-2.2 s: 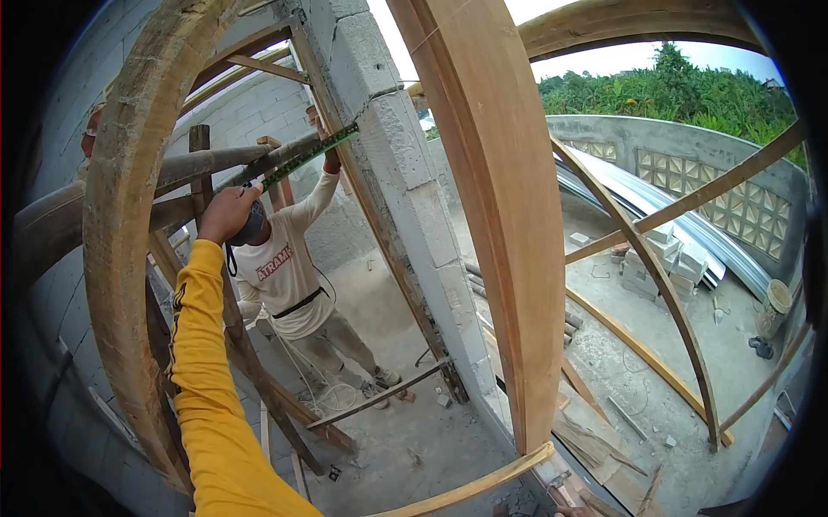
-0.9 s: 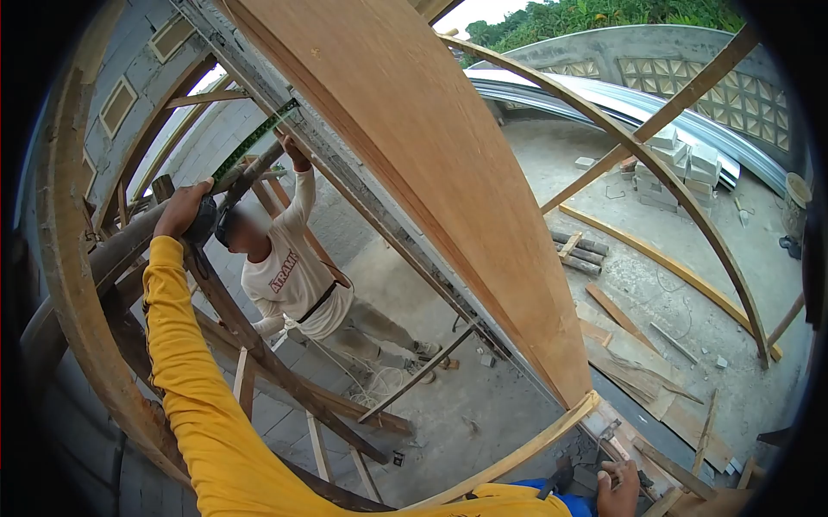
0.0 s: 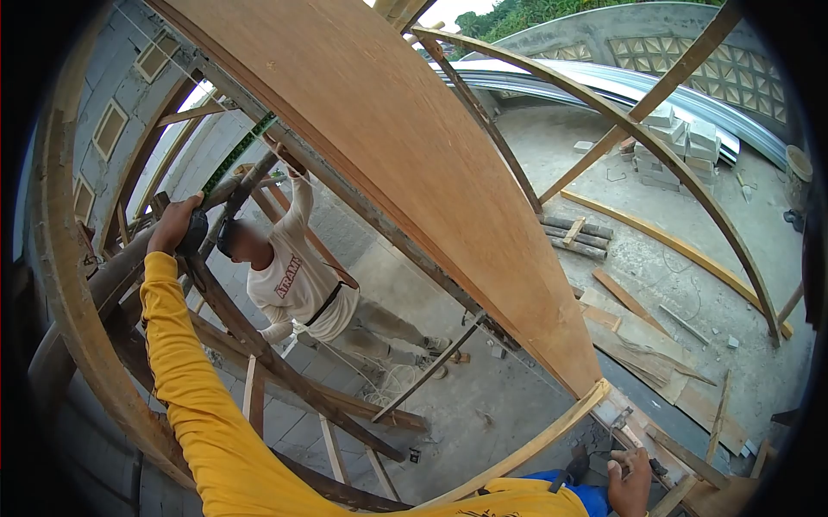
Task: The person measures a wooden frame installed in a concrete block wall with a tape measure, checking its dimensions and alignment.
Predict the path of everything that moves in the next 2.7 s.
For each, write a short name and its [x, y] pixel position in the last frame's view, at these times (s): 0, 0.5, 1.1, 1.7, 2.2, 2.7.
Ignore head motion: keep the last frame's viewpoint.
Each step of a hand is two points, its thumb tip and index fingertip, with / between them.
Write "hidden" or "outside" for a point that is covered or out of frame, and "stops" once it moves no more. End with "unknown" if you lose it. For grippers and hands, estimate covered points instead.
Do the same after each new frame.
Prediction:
black tape measure with green blade: [194, 227] [202, 273] [221, 384] [188, 423] [181, 399] [186, 391]
left hand: [196, 198]/[200, 203] [205, 239]/[201, 254] [206, 346]/[211, 367] [157, 378]/[174, 404] [153, 348]/[165, 374] [160, 336]/[172, 361]
right hand: [617, 466]/[617, 455] [613, 463]/[613, 453] [628, 473]/[627, 463] [620, 484]/[619, 473] stops

